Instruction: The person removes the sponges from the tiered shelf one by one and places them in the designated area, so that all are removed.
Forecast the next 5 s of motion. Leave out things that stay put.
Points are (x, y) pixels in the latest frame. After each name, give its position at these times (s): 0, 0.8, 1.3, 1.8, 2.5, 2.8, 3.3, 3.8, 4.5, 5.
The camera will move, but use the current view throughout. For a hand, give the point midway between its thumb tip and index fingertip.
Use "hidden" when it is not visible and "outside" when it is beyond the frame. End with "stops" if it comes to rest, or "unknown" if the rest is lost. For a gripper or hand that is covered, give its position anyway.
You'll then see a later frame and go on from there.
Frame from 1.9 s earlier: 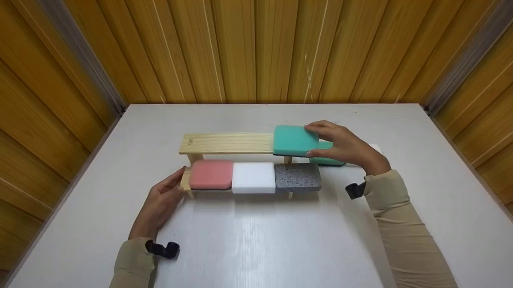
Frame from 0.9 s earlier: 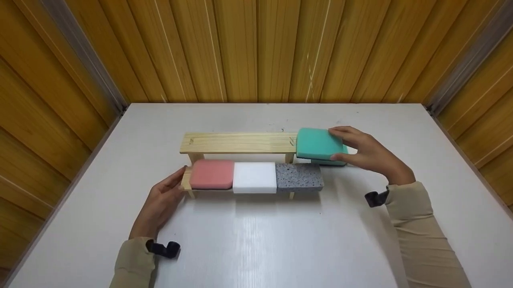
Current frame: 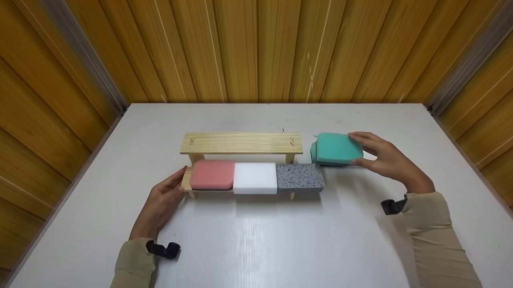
green sponge: (340, 149) (347, 161) (344, 167) (341, 172) (339, 172) stops
right hand: (354, 153) (360, 164) (357, 171) (354, 174) (352, 176) (352, 176) (352, 176) (351, 176) (352, 177) (350, 171)

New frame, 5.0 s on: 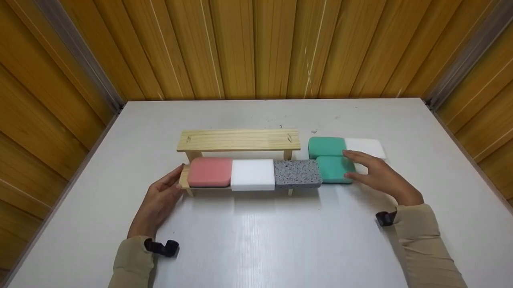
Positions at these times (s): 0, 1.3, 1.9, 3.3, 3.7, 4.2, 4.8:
gray speckled sponge: (297, 174) (297, 174) (297, 174) (297, 174) (299, 173) (305, 173) (316, 171)
right hand: (348, 167) (325, 171) (313, 175) (308, 177) (311, 177) (316, 176) (326, 174)

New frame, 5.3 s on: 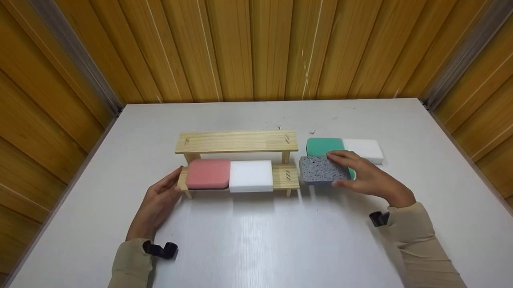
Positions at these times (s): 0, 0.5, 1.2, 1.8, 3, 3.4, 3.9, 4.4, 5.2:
gray speckled sponge: (325, 170) (336, 170) (349, 170) (357, 170) (374, 169) (378, 168) (380, 169) (381, 170) (375, 172)
right hand: (334, 172) (345, 172) (357, 172) (365, 173) (384, 172) (387, 171) (389, 171) (391, 172) (386, 174)

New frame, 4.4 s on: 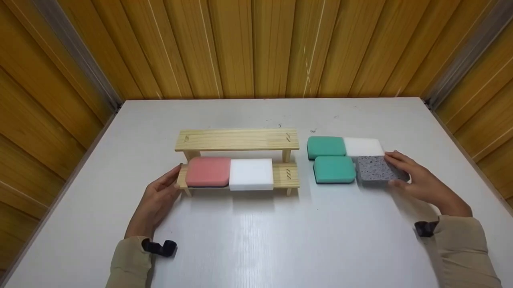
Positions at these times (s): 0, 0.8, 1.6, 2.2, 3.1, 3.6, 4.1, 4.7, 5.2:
gray speckled sponge: (382, 170) (376, 172) (373, 172) stops
right hand: (392, 172) (387, 173) (384, 174) (382, 175) (381, 177) (382, 172) (376, 163) (362, 160) (348, 158)

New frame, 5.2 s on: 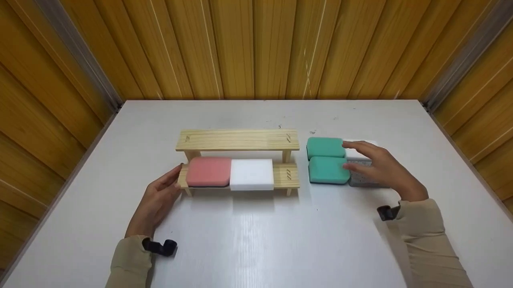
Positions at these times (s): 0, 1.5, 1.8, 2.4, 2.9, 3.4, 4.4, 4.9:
right hand: (347, 159) (300, 167) (291, 169) (274, 172) (265, 176) (258, 179) stops

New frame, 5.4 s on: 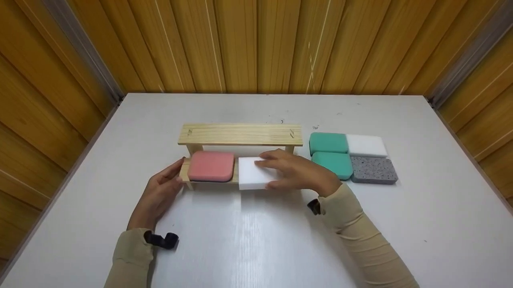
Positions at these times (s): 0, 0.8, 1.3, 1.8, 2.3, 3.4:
white sponge: (261, 173) (271, 175) (280, 175) (290, 176) (300, 176) (318, 178)
right hand: (267, 178) (276, 180) (285, 181) (296, 183) (307, 183) (325, 184)

